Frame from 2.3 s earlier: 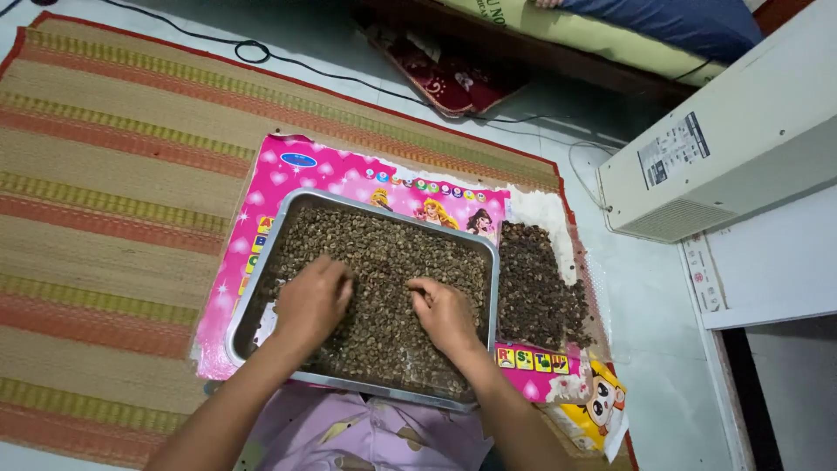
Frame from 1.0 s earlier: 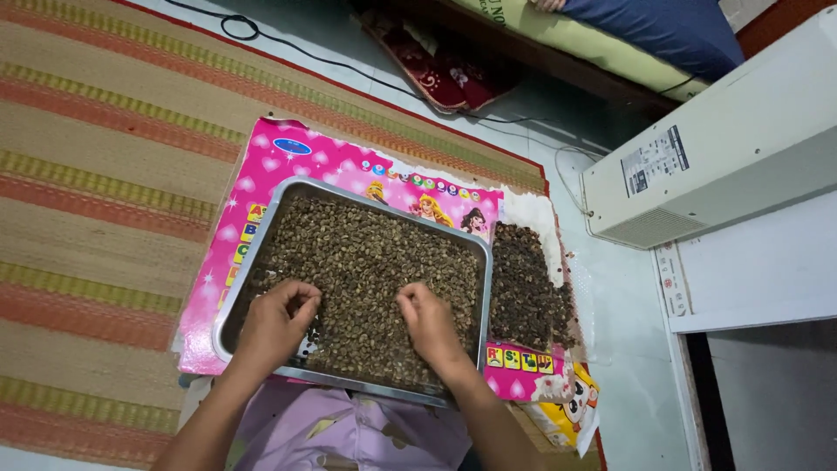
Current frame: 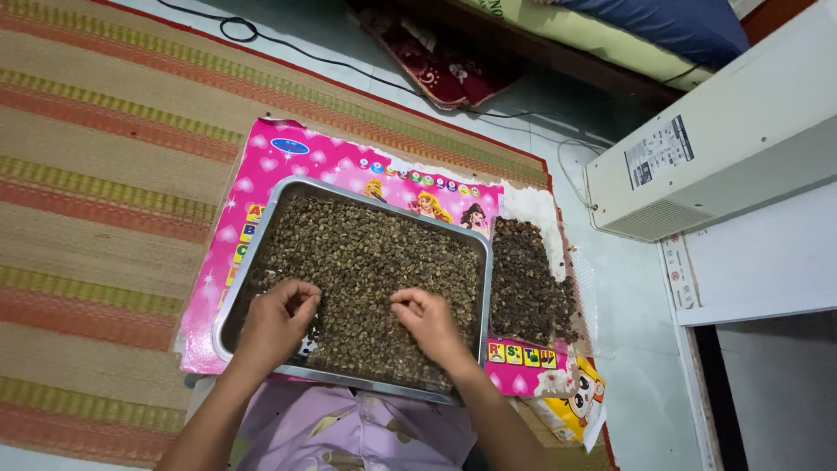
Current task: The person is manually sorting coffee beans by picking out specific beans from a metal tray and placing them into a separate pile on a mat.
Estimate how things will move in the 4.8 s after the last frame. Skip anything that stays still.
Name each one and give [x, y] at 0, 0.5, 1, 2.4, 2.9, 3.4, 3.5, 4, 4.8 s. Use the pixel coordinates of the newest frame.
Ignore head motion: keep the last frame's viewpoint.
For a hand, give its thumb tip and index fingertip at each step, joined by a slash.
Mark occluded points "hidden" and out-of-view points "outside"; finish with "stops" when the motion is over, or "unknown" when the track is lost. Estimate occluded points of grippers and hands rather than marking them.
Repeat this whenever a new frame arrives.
left hand: [314, 304]/[316, 299] [311, 303]/[315, 298] [327, 301]/[327, 294] [340, 322]/[336, 320] [323, 293]/[324, 300] [343, 278]/[340, 269] [336, 282]/[332, 281] [337, 292]/[345, 294] [357, 337]/[365, 321]
right hand: [392, 313]/[390, 304] [400, 307]/[398, 310] [425, 318]/[429, 328] [406, 298]/[393, 297] [365, 269]/[372, 263] [426, 303]/[420, 313] [430, 306]/[424, 309] [442, 301]/[400, 298] [519, 288]/[503, 277]

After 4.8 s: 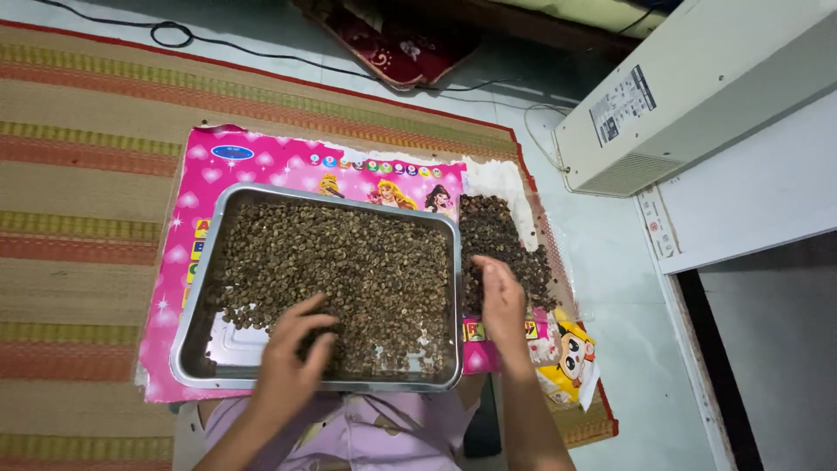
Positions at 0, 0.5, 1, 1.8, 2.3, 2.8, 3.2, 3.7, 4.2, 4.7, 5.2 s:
left hand: [328, 343]/[333, 325] [249, 337]/[248, 321] [256, 336]/[257, 321] [259, 336]/[260, 320] [260, 334]/[261, 320] [261, 333]/[262, 318] [266, 334]/[267, 317] [359, 263]/[366, 258] [376, 248]/[378, 250] [303, 287]/[305, 272] [282, 309]/[289, 298]
right hand: [489, 269]/[474, 260] [433, 297]/[434, 282] [424, 312]/[415, 300] [401, 288]/[402, 279] [404, 283]/[402, 271] [429, 265]/[418, 251] [395, 273]/[397, 268] [385, 266]/[386, 253] [391, 275]/[391, 254] [425, 268]/[417, 264] [435, 255]/[394, 258]

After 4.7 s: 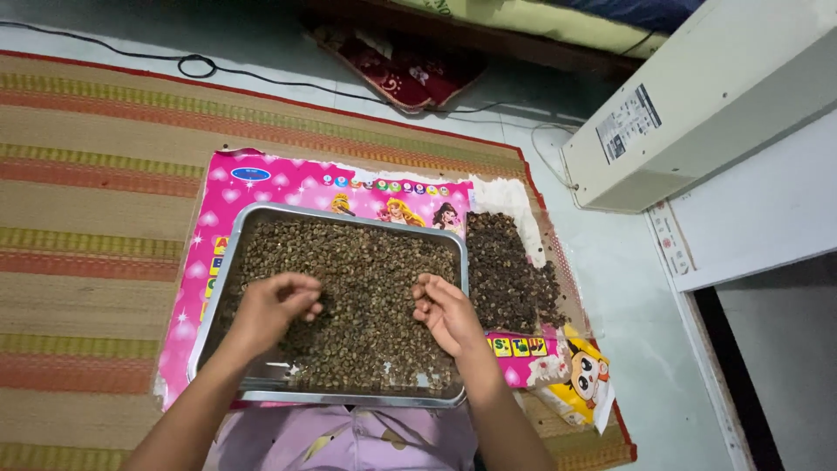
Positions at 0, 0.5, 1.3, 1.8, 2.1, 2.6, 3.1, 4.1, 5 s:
left hand: [311, 301]/[314, 286] [290, 321]/[298, 310] [346, 291]/[340, 285] [308, 296]/[314, 298] [317, 277]/[320, 280] [343, 271]/[338, 276] [280, 271]/[294, 292] [340, 314]/[339, 318] [350, 289]/[346, 283]
right hand: [429, 282]/[421, 279] [438, 269]/[398, 272] [388, 298]/[381, 295] [367, 274]/[363, 264] [367, 273]/[367, 273] [397, 273]/[390, 269] [370, 276]/[370, 269] [427, 267]/[394, 271] [418, 280]/[405, 284]

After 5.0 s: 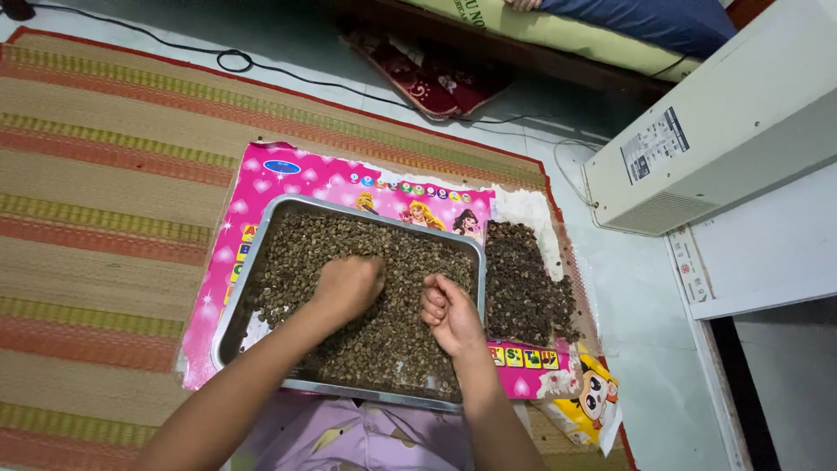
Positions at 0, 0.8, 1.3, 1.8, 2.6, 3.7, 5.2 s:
left hand: [374, 281]/[371, 275] [303, 269]/[313, 286] [287, 254]/[301, 258] [352, 309]/[352, 306] [313, 313]/[318, 315] [310, 283]/[311, 275] [298, 259]/[312, 273]
right hand: [441, 278]/[428, 280] [370, 289]/[367, 278] [368, 291]/[369, 283] [391, 294]/[387, 291] [362, 283]/[358, 272] [358, 288]/[359, 277] [394, 263]/[389, 262]

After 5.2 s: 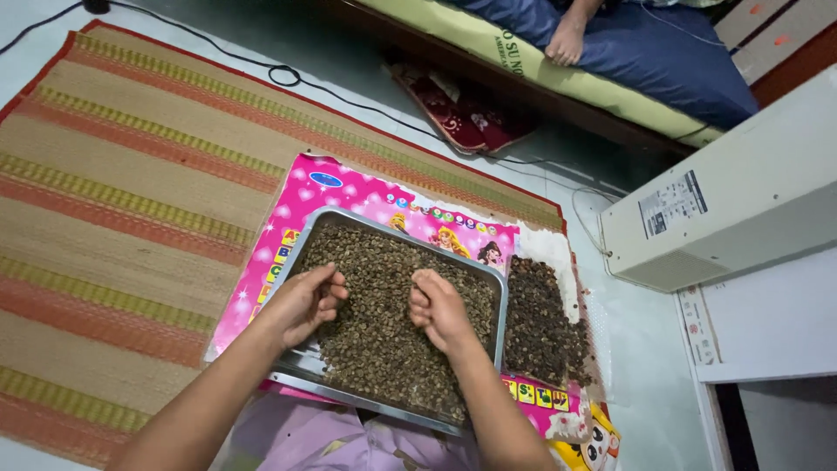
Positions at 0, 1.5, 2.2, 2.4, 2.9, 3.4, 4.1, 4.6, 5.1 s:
left hand: [331, 265]/[342, 280] [352, 244]/[340, 224] [347, 231]/[349, 227] [354, 233]/[356, 235] [404, 332]/[409, 320] [318, 336]/[327, 319] [354, 367]/[364, 353] [359, 337]/[371, 324] [345, 321]/[351, 312]
right hand: [420, 279]/[415, 279] [535, 353]/[533, 342] [426, 266]/[416, 253] [382, 253]/[376, 240] [417, 332]/[413, 332] [467, 366]/[462, 353] [461, 371]/[458, 356] [402, 345]/[395, 330] [441, 337]/[439, 329]

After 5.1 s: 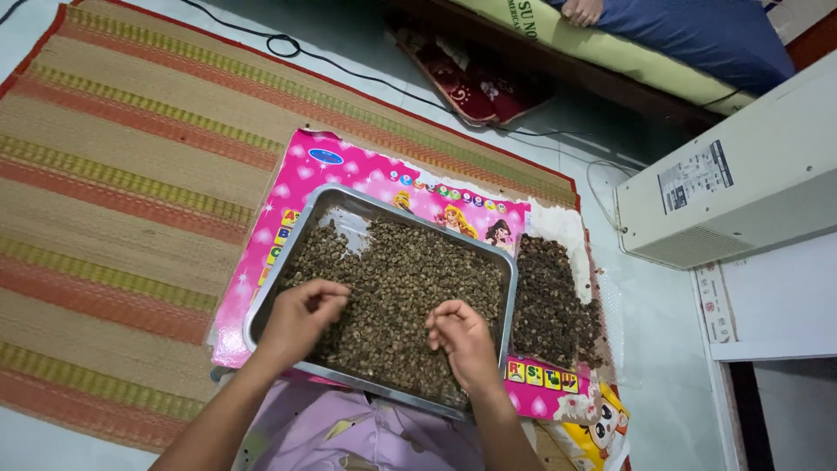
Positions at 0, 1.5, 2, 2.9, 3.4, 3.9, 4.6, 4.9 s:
left hand: [341, 306]/[347, 296] [379, 341]/[375, 330] [335, 318]/[333, 317] [334, 329]/[334, 319] [337, 317]/[341, 315] [362, 333]/[366, 333] [364, 366]/[342, 364] [356, 360]/[345, 360]
right hand: [440, 322]/[437, 313] [447, 329]/[438, 324] [419, 346]/[417, 342] [381, 339]/[385, 327] [435, 331]/[430, 329] [407, 356]/[401, 343] [450, 347]/[446, 340] [453, 351]/[446, 350]

